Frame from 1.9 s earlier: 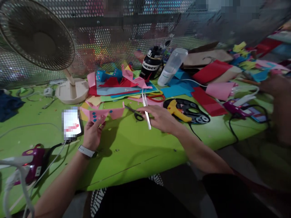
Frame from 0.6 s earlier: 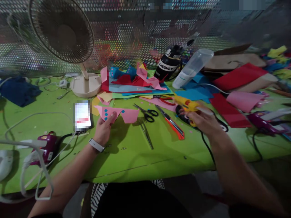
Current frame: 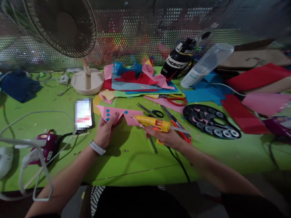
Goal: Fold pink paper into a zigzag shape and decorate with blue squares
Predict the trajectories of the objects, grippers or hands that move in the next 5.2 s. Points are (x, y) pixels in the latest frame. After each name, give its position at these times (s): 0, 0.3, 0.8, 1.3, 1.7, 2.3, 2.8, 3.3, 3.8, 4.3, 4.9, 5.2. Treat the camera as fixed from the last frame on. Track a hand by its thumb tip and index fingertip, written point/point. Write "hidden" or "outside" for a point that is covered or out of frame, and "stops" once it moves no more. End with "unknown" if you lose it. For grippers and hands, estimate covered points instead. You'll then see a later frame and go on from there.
pink paper cutout with blue diamonds: (121, 114) (122, 114) (123, 115) (123, 115) (123, 114) (120, 113) (118, 111) (117, 110) (116, 110) (117, 110) stops
metal tweezers: (153, 144) (153, 144) (153, 144) (153, 144) (153, 144) (153, 144) (153, 144) (153, 144) (157, 138) (183, 126) (192, 117) (182, 122)
yellow hot glue gun: (154, 124) (154, 124) (153, 125) (153, 125) (152, 125) (151, 130) (196, 119) (203, 122) stops
left hand: (118, 114)/(117, 114) (120, 115)/(118, 115) (121, 115)/(119, 114) (120, 114)/(119, 114) (121, 115)/(118, 115) (119, 114)/(117, 113) (116, 111)/(113, 110) (114, 110)/(111, 109) stops

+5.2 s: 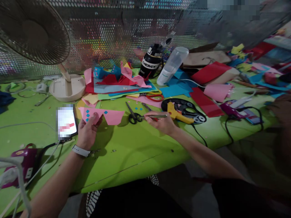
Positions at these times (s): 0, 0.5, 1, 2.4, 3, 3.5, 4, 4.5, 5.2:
metal tweezers: (154, 116) (158, 108) (151, 106) (102, 130) (108, 122) (111, 115) (117, 113) (126, 113) (128, 112)
black scissors: (133, 114) (127, 116) stops
small blue paper square: hidden hidden hidden hidden hidden hidden (107, 116) (111, 119) (112, 119)
left hand: (97, 114)/(93, 114) (97, 114)/(94, 115) (97, 114)/(94, 114) (101, 120)/(98, 117) (101, 120)/(98, 117) (102, 120)/(98, 117) (103, 120)/(97, 116) (103, 120)/(98, 115) (105, 120)/(100, 115)
right hand: (146, 117)/(143, 117) (148, 111)/(147, 111) (142, 108)/(141, 106) (109, 125)/(100, 123) (109, 122)/(106, 118) (110, 116)/(111, 114) (115, 112)/(116, 110) (123, 114)/(123, 113) (123, 114)/(124, 112)

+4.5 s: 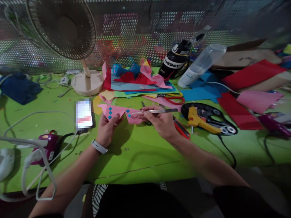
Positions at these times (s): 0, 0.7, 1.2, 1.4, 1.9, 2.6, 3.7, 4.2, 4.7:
pink paper cutout with blue diamonds: (122, 111) (124, 112) (124, 112) (124, 111) (123, 111) (127, 112) (128, 114) (117, 108) (117, 108)
metal tweezers: (157, 111) (157, 110) (157, 110) (157, 110) (163, 110) (156, 116) (158, 116) (155, 117) (159, 129)
small blue paper square: (129, 116) (130, 116) (130, 117) (130, 116) (130, 116) (134, 117) (135, 118) (124, 109) (123, 109)
left hand: (120, 115)/(115, 110) (122, 116)/(117, 111) (122, 116)/(117, 111) (122, 116)/(116, 110) (122, 115)/(117, 110) (128, 121)/(123, 112) (125, 118)/(126, 116) (116, 111)/(116, 110) (116, 111)/(116, 110)
right hand: (143, 113)/(142, 111) (142, 112)/(142, 110) (143, 112)/(142, 110) (143, 112)/(142, 110) (149, 110)/(147, 109) (140, 116)/(138, 110) (143, 114)/(140, 106) (165, 125)/(152, 122) (200, 127)/(200, 120)

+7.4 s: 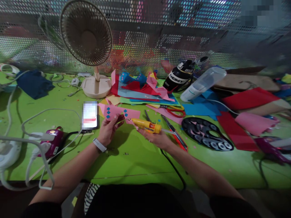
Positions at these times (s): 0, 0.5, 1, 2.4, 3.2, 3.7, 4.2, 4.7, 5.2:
metal tweezers: hidden hidden hidden (156, 130) (183, 131) (182, 116) (180, 117) stops
yellow hot glue gun: (147, 126) (147, 127) (146, 127) (207, 136) stops

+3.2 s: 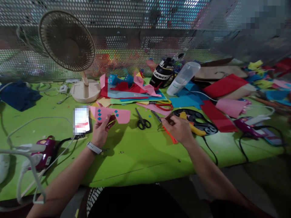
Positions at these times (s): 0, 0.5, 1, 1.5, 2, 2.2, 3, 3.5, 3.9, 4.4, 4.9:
metal tweezers: (169, 123) (167, 110) (166, 111) (166, 112) (165, 113) (165, 113) (147, 118) (145, 120) stops
small blue paper square: hidden (150, 115) (150, 115) (150, 115) (150, 115) (150, 116) (124, 121) stops
left hand: (110, 116)/(110, 115) (111, 116)/(110, 115) (112, 116)/(110, 115) (112, 116)/(110, 115) (112, 116)/(111, 115) (112, 117)/(111, 116) (113, 118)/(113, 118) stops
right hand: (161, 119)/(164, 123) (162, 110)/(160, 112) (159, 111)/(158, 116) (161, 111)/(159, 116) (161, 112)/(158, 115) (160, 112)/(158, 115) (140, 120)/(136, 119) (137, 122)/(133, 119) (137, 123)/(133, 120) (137, 124)/(134, 121) (139, 123)/(136, 120)

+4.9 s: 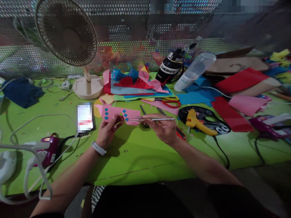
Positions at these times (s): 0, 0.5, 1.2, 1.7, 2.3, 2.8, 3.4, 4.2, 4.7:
pink paper cutout with blue diamonds: (118, 113) (118, 113) (113, 110) (122, 114) (124, 115) (124, 115) (123, 114) (126, 111) (142, 93)
metal tweezers: (153, 119) (153, 119) (138, 138) stops
small blue paper square: (126, 115) (125, 115) (119, 110) (130, 113) (133, 115) (133, 115) (132, 115) (132, 112) (146, 94)
small blue paper square: (127, 119) (127, 120) (121, 113) (132, 117) (135, 119) (134, 119) (133, 118) (134, 116) (146, 98)
left hand: (118, 117)/(119, 116) (118, 117)/(118, 116) (112, 114)/(112, 112) (123, 121)/(122, 118) (125, 123)/(125, 120) (125, 122)/(125, 120) (124, 122)/(125, 120) (111, 114)/(112, 113) (108, 112)/(111, 109)
right hand: (145, 122)/(141, 119) (146, 122)/(142, 118) (139, 134)/(130, 133) (133, 121)/(134, 122) (134, 122)/(135, 121) (134, 121)/(135, 120) (134, 121)/(136, 120) (140, 115)/(139, 117) (154, 100)/(156, 100)

